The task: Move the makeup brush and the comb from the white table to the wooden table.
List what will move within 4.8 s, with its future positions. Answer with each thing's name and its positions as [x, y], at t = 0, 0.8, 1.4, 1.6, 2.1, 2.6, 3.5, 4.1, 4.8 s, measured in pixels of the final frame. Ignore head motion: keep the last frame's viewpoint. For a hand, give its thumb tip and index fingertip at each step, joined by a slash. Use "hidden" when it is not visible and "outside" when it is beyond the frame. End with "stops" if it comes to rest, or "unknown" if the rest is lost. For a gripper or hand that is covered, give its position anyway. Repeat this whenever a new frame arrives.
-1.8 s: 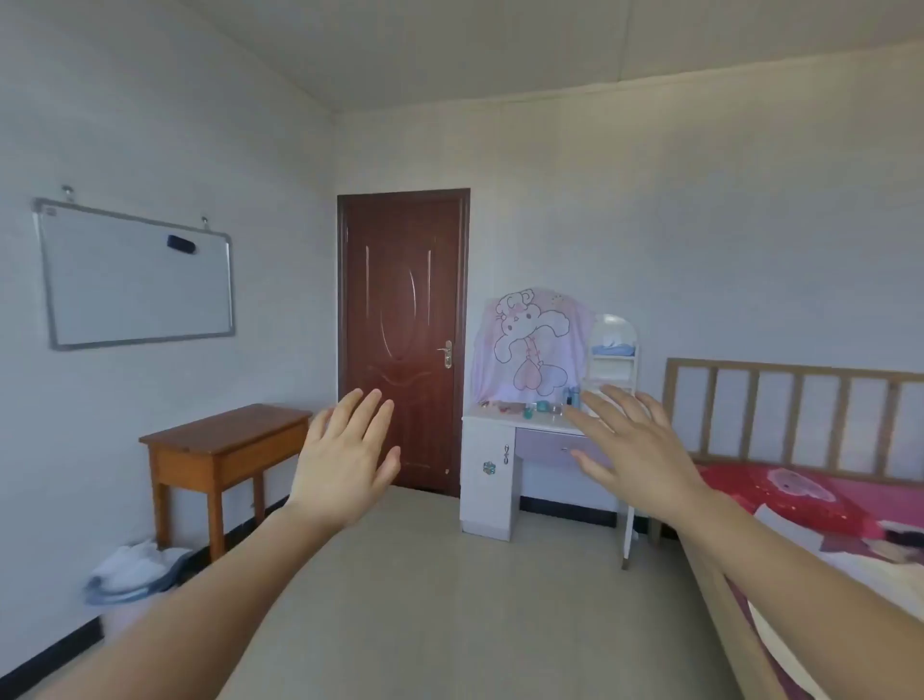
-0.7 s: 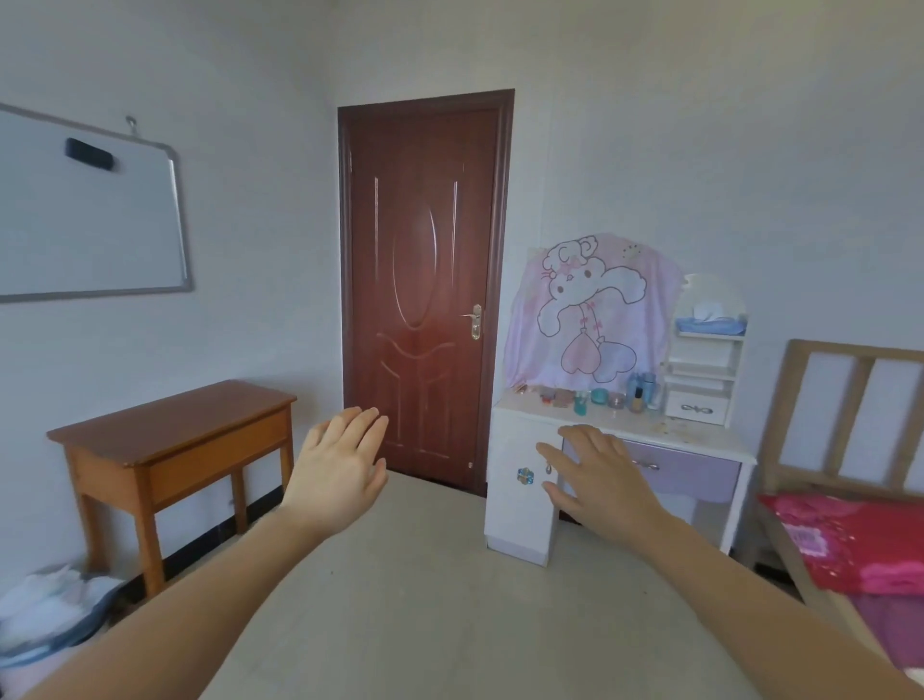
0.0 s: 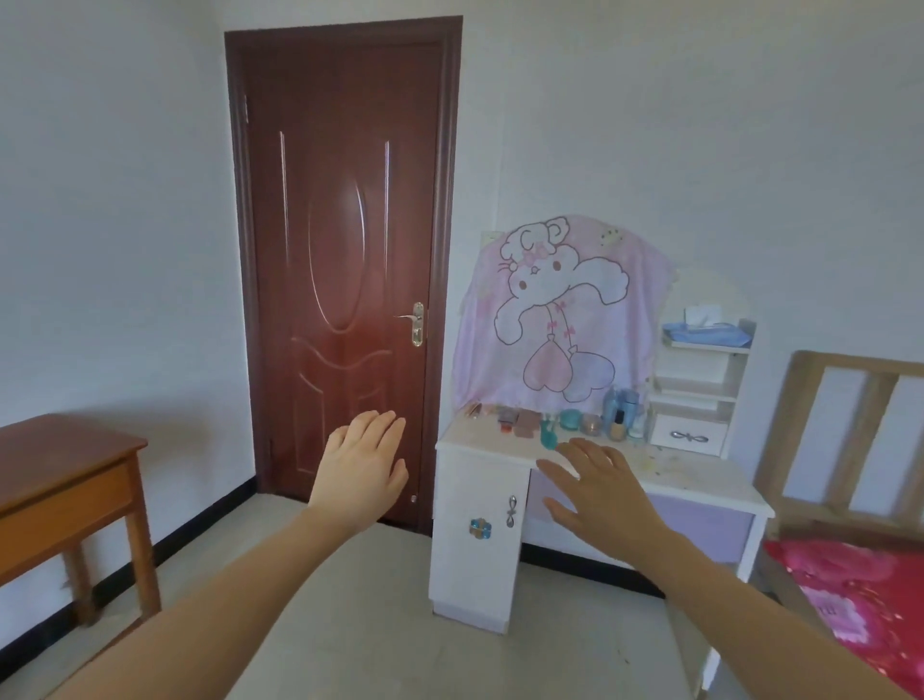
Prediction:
slim gold comb: hidden [470, 408] [470, 408] [470, 408] [470, 408] [472, 407] [444, 398] [324, 386] [104, 454]
brown makeup brush with white tip: hidden [477, 409] [477, 409] [477, 409] [477, 409] [477, 408] [459, 400] [352, 375] [159, 416]
left hand: [398, 459]/[395, 438] [405, 391]/[403, 379] [445, 391]/[443, 390] [449, 392]/[447, 398] [457, 404]/[460, 404] [472, 409]/[468, 414] [447, 404]/[440, 407] [331, 396]/[324, 399] [118, 475]/[118, 477]
right hand: [549, 494]/[547, 471] [479, 398]/[483, 400] [489, 395]/[489, 393] [485, 400]/[485, 398] [483, 406]/[482, 409] [476, 410]/[482, 418] [466, 406]/[466, 407] [365, 382]/[361, 383] [183, 431]/[183, 429]

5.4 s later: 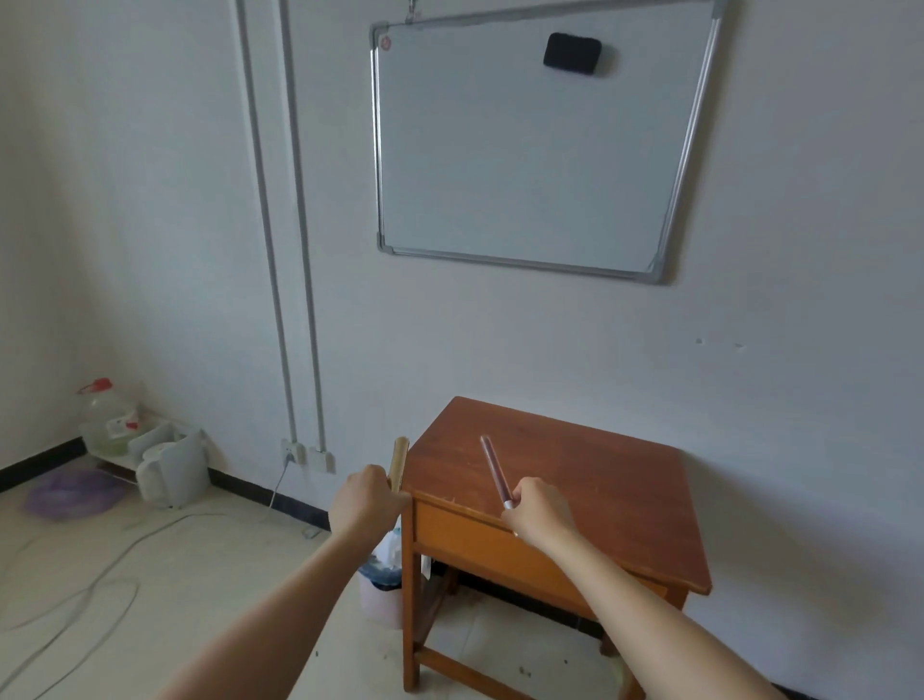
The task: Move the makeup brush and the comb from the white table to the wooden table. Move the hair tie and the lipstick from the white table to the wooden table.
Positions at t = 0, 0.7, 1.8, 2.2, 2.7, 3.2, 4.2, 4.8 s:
slim gold comb: [397, 468] [387, 390] [452, 402] [454, 400] [454, 400] [452, 397] hidden hidden
brown makeup brush with white tip: [497, 473] [453, 404] [473, 408] [467, 404] [463, 404] [462, 406] [462, 406] hidden
left hand: [397, 492]/[389, 497] [385, 407]/[379, 408] [452, 409]/[447, 411] [452, 410]/[449, 406] [451, 405]/[446, 403] [450, 402]/[444, 398] [558, 452]/[589, 437] outside
right hand: [504, 510]/[509, 507] [451, 422]/[456, 424] [474, 417]/[474, 419] [468, 418]/[468, 412] [465, 409]/[467, 411] [474, 404]/[480, 409] [543, 525]/[595, 523] outside

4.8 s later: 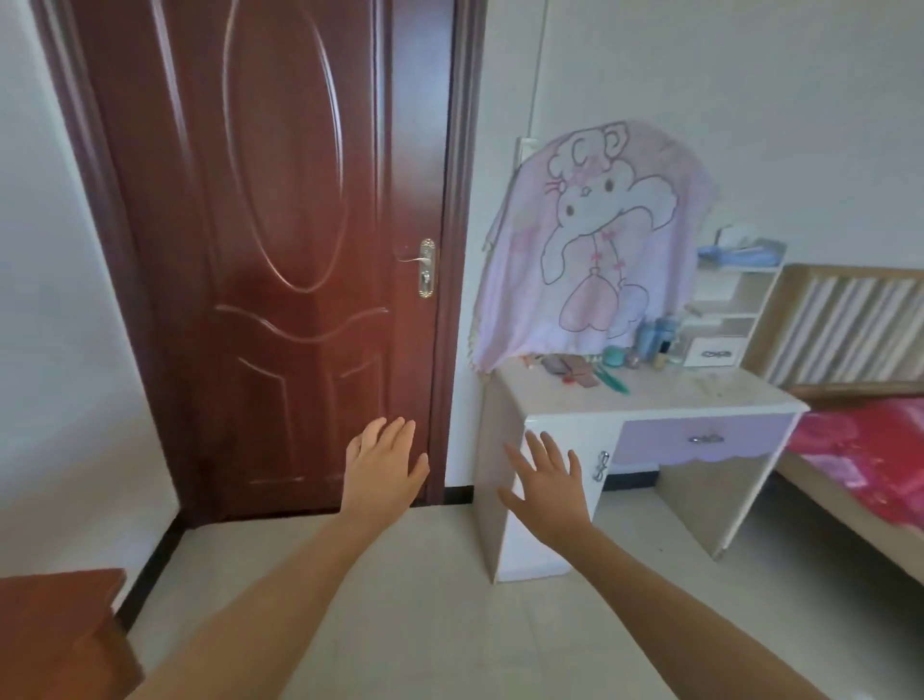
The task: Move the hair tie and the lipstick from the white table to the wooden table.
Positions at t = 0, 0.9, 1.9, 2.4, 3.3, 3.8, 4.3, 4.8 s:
pink lipstick tube: hidden [527, 362] [527, 362] [527, 362] [521, 364] [507, 368] [475, 369] [497, 486]
beige scrunchie hair tie: hidden [539, 359] [539, 359] [539, 359] [537, 357] [524, 360] [494, 352] [479, 438]
left hand: [425, 451]/[408, 432] [499, 398]/[497, 398] [526, 367]/[519, 367] [527, 363]/[521, 363] [520, 363]/[517, 367] [507, 367]/[502, 370] [479, 371]/[472, 375] [512, 500]/[525, 504]
right hand: [499, 475]/[505, 430] [566, 437]/[577, 437] [575, 379]/[575, 368] [564, 357]/[561, 359] [538, 359]/[532, 359] [529, 357]/[522, 359] [511, 367]/[509, 356] [487, 451]/[497, 435]

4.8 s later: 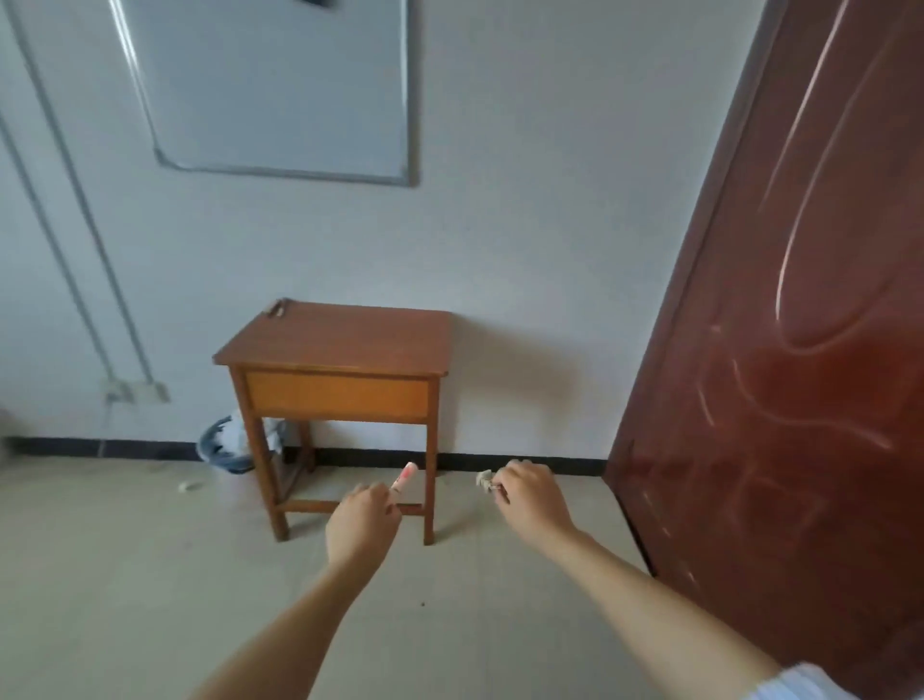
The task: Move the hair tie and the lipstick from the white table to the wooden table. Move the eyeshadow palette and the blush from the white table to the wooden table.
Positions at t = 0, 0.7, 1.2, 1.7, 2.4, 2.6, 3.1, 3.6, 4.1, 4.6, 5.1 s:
pink lipstick tube: [404, 478] [248, 391] [251, 355] [199, 316] [281, 301] [287, 299] [296, 303] [295, 301] [294, 304] [294, 304] hidden
beige scrunchie hair tie: [488, 481] [347, 383] [331, 350] [282, 320] [321, 297] [321, 298] [319, 302] [310, 301] [311, 300] [311, 300] hidden
left hand: [386, 490]/[384, 510] [239, 394]/[240, 402] [249, 356]/[252, 373] [202, 312]/[189, 329] [280, 298]/[279, 308] [284, 298]/[287, 303] [291, 300]/[294, 299] [294, 297]/[296, 291] [281, 278]/[282, 280] [294, 270]/[305, 258] [343, 316]/[369, 300]
right hand: [501, 521]/[504, 511] [357, 380]/[358, 382] [339, 346]/[340, 349] [286, 313]/[287, 316] [323, 293]/[324, 297] [324, 296]/[325, 298] [317, 315]/[317, 304] [304, 304]/[306, 306] [312, 281]/[316, 289] [322, 285]/[338, 276] [333, 376]/[357, 395]

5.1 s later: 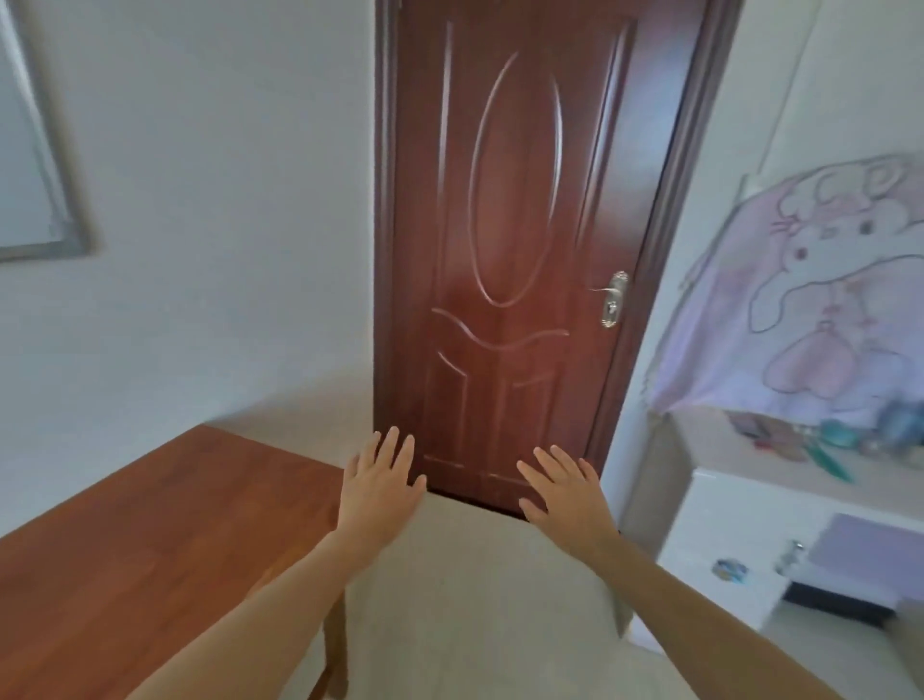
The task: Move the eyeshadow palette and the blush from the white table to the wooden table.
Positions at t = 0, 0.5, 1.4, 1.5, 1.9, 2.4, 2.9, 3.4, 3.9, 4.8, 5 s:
dark rectangular eyeshadow palette: [746, 424] [746, 424] [746, 424] [746, 424] [746, 424] [746, 424] [746, 424] [749, 425] [749, 429] [703, 408] [696, 411]
small round red blush pot: [762, 443] [762, 443] [762, 443] [762, 443] [762, 443] [762, 443] [762, 443] [761, 445] [783, 439] [733, 411] [716, 411]
left hand: [425, 465]/[408, 427] [730, 499]/[696, 473] [716, 456]/[706, 448] [730, 449]/[719, 438] [780, 426]/[765, 408] [743, 428]/[728, 414] [728, 422]/[720, 409] [753, 436]/[741, 413] [750, 442]/[750, 415] [718, 422]/[690, 387] [715, 427]/[680, 389]
right hand: [527, 518]/[529, 515] [860, 615]/[858, 612] [832, 504]/[838, 491] [838, 500]/[841, 486] [864, 474]/[862, 462] [805, 453]/[797, 443] [764, 439]/[757, 438] [761, 440]/[753, 442] [778, 432]/[772, 434] [736, 412]/[724, 409] [720, 412]/[705, 407]

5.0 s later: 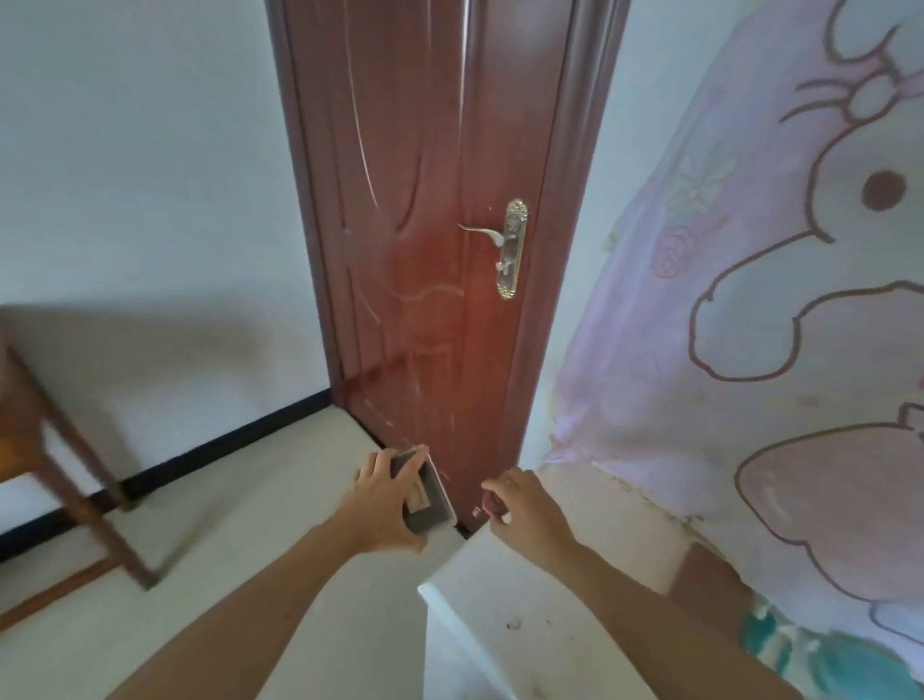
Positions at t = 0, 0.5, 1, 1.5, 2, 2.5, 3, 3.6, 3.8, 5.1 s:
dark rectangular eyeshadow palette: [422, 491] outside outside outside outside outside outside outside outside outside
small round red blush pot: [492, 505] [114, 553] outside outside outside outside outside outside outside outside
left hand: [432, 535]/[427, 440] outside outside outside outside outside outside outside outside outside
right hand: [498, 511]/[484, 490] [122, 556]/[114, 550] outside outside outside outside outside outside outside outside

